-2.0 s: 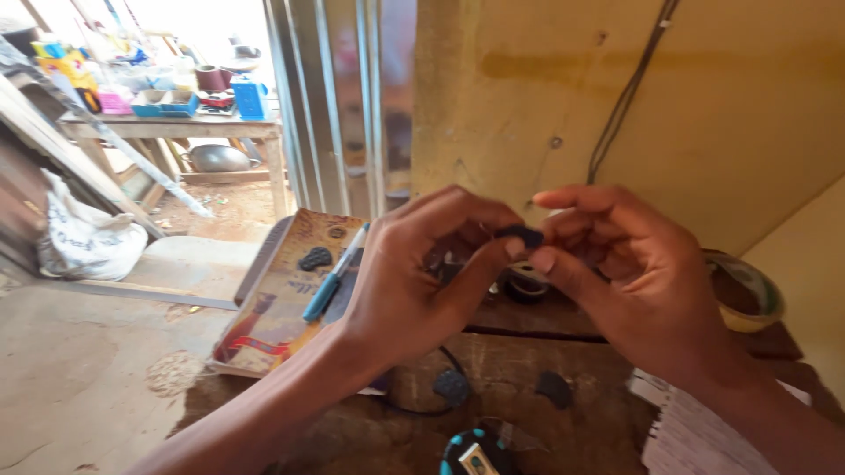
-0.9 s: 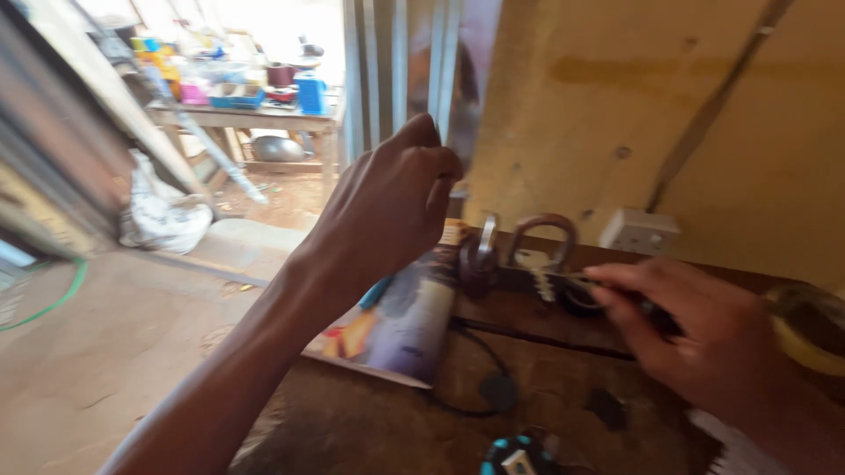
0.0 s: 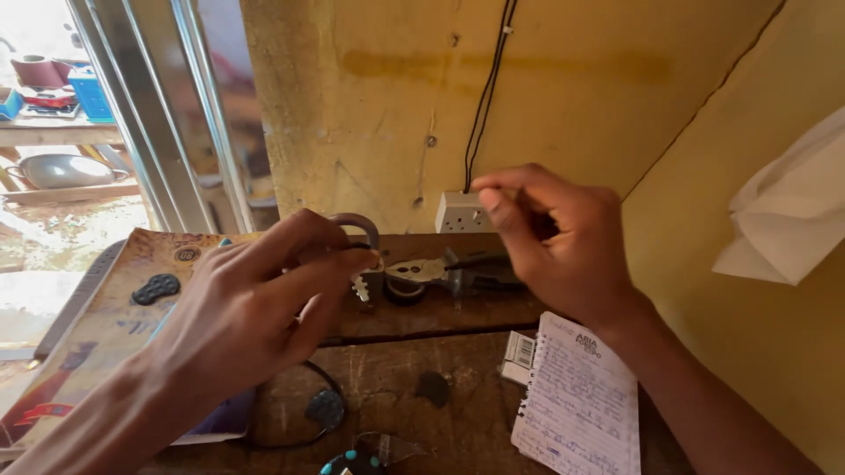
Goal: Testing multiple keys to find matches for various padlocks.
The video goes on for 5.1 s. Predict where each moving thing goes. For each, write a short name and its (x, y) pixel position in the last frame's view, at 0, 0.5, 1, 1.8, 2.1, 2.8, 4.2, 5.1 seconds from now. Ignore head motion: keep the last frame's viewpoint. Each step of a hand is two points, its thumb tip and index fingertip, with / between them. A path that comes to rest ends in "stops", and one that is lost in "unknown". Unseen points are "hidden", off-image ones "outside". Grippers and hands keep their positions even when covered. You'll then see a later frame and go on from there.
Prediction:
round black disc: hidden (329, 199) (361, 212) (386, 211) (414, 188) (620, 41) hidden hidden
left hand: (342, 282)/(366, 264) (318, 236)/(341, 204) (354, 265)/(376, 218) (376, 262)/(394, 211) (407, 246)/(430, 195) (591, 81)/(644, 7) unknown
right hand: (487, 198)/(481, 192) (453, 250)/(525, 129) (465, 254)/(451, 223) (494, 223)/(481, 205) (508, 195)/(498, 194) (695, 41)/(678, 38) unknown

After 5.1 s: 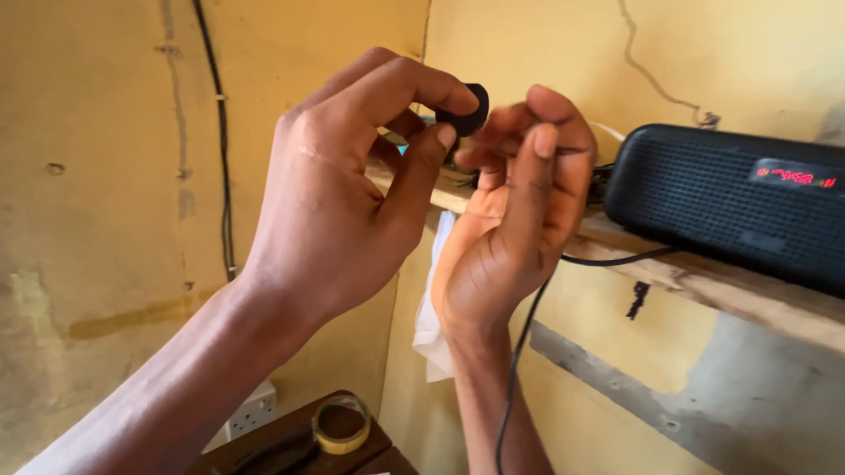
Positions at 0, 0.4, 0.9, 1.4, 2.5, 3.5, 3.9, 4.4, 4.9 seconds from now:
round black disc: (463, 110) (482, 98) (377, 128) (436, 128) (377, 117) (257, 213) (185, 345) outside outside
left hand: (439, 129)/(460, 109) (452, 125)/(481, 97) (354, 132)/(347, 105) (394, 143)/(389, 124) (353, 119)/(352, 123) (235, 222)/(233, 227) (158, 355)/(164, 362) outside outside
right hand: (547, 146)/(527, 127) (541, 123)/(551, 63) (395, 138)/(395, 117) (464, 138)/(455, 131) (410, 148)/(409, 100) (269, 228)/(259, 202) (248, 395)/(236, 378) outside outside

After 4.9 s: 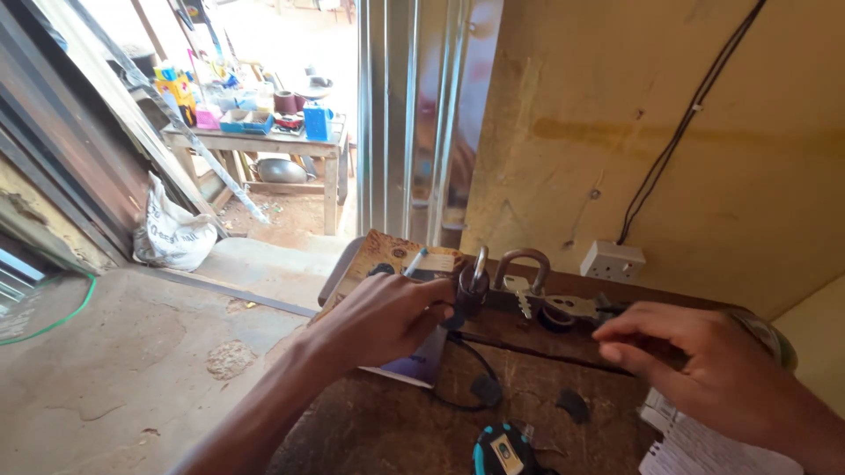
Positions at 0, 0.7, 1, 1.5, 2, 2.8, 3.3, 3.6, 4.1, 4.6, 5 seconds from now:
round black disc: (453, 318) (415, 277) (411, 273) (430, 238) (594, 306) (615, 303) (602, 395) (611, 384) (627, 366) (605, 363) (591, 374)
blue-capped pen: (413, 264) (422, 266) (421, 273) (450, 248) (580, 330) (530, 383) (502, 413) (514, 402) hidden hidden hidden
black rubber scrap: (573, 405) (573, 405) (573, 405) (573, 405) (573, 405) (573, 405) (573, 405) (587, 406) (613, 407) hidden hidden
left hand: (444, 313)/(440, 311) (413, 278)/(401, 273) (406, 277)/(391, 256) (422, 244)/(425, 237) (581, 315)/(573, 306) (565, 385)/(588, 361) (549, 364)/(541, 340) (553, 343)/(530, 343) (599, 418)/(626, 399) (576, 426)/(589, 410) (565, 416)/(595, 400)
right hand: (612, 352)/(610, 343) (579, 348)/(573, 334) (570, 356)/(563, 339) (597, 339)/(591, 319) (606, 317)/(594, 300) (624, 317)/(620, 290) (601, 385)/(593, 377) (589, 429)/(580, 408) (632, 362)/(617, 349) (617, 362)/(610, 352) (601, 371)/(590, 359)

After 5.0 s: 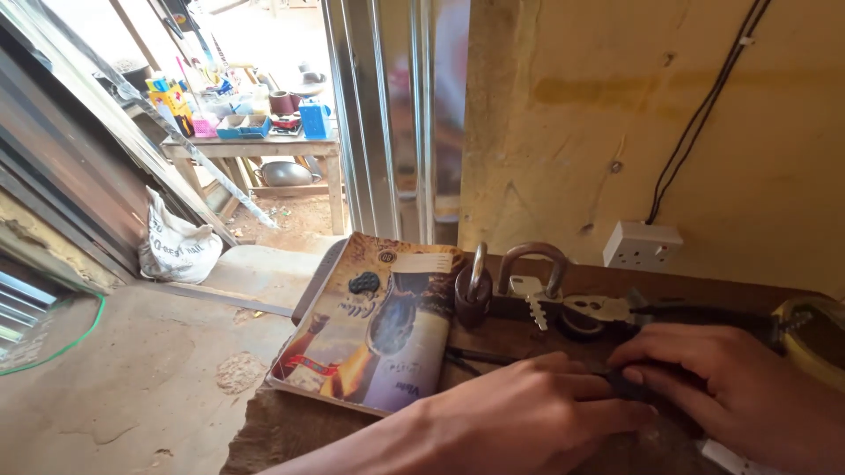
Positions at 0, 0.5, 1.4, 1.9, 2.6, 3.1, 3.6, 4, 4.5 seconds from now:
round black disc: (626, 383) hidden hidden hidden (696, 273) (672, 271) (625, 283) (624, 287) (623, 293)
blue-capped pen: hidden (558, 425) (562, 462) stops
left hand: (598, 446)/(636, 424) (574, 389)/(615, 382) (568, 394)/(569, 381) (575, 377)/(609, 354) (606, 379)/(619, 358) (603, 391)/(606, 366) (603, 361)/(593, 354) (584, 333)/(576, 328) (548, 279)/(551, 262)
right hand: (638, 379)/(623, 364) (652, 347)/(639, 334) (643, 375)/(635, 349) (636, 373)/(613, 323) (722, 278)/(716, 264) (698, 275)/(692, 259) (625, 268)/(615, 263) (628, 273)/(607, 263) (654, 283)/(642, 267)

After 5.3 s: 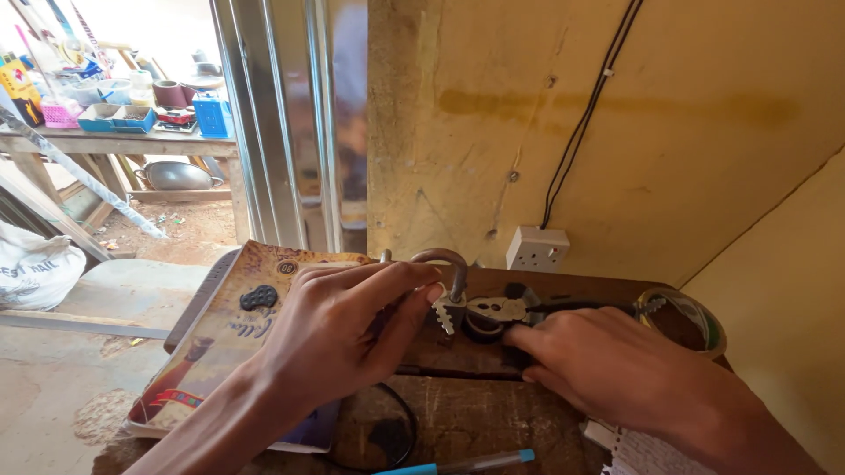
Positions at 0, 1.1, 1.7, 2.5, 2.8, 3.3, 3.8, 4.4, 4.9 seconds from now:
black rubber scrap: (518, 356) (530, 274) (490, 267) (472, 282) stops
small silver key: hidden hidden hidden hidden hidden (614, 271) (532, 269) (528, 291) hidden
left hand: (431, 292)/(434, 278) (420, 284)/(427, 270) (400, 256)/(403, 250) (376, 238)/(375, 227) (375, 230)/(374, 220) (363, 228)/(367, 224) (354, 237)/(361, 231) (354, 240)/(361, 234) (344, 232)/(349, 231)
right hand: (530, 380)/(525, 357) (539, 286)/(537, 267) (485, 294)/(475, 277) (563, 246)/(564, 240) (629, 299)/(651, 293) (615, 258)/(624, 260) (547, 256)/(545, 255) (520, 282)/(509, 273) (513, 267)/(510, 262)

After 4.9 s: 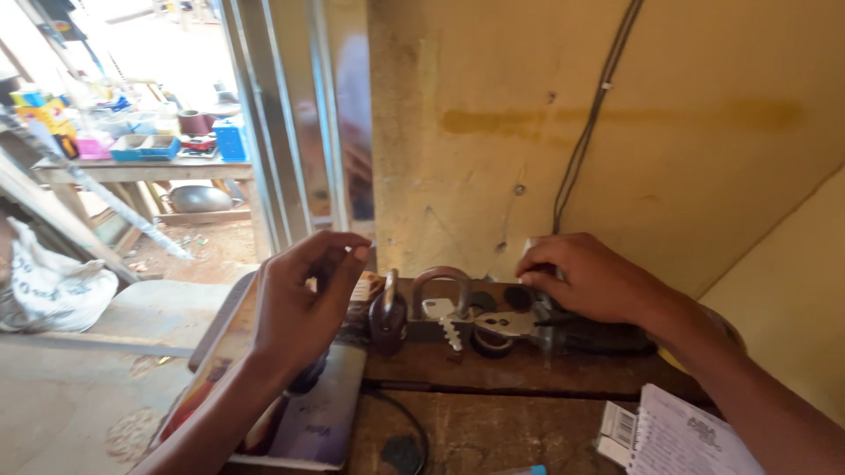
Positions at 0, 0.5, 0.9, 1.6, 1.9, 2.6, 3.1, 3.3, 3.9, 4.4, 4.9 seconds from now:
left hand: (361, 252)/(365, 250) (366, 254)/(370, 250) (364, 257)/(368, 254) (369, 263)/(371, 259) stops
right hand: (524, 282)/(521, 277) (544, 297)/(527, 282) (500, 283)/(472, 259) (514, 268)/(495, 265) (517, 265)/(493, 259) (511, 267)/(490, 256) (535, 259)/(528, 244) (540, 291)/(535, 278) (546, 304)/(531, 287) (543, 300)/(524, 283) (528, 300)/(509, 283)

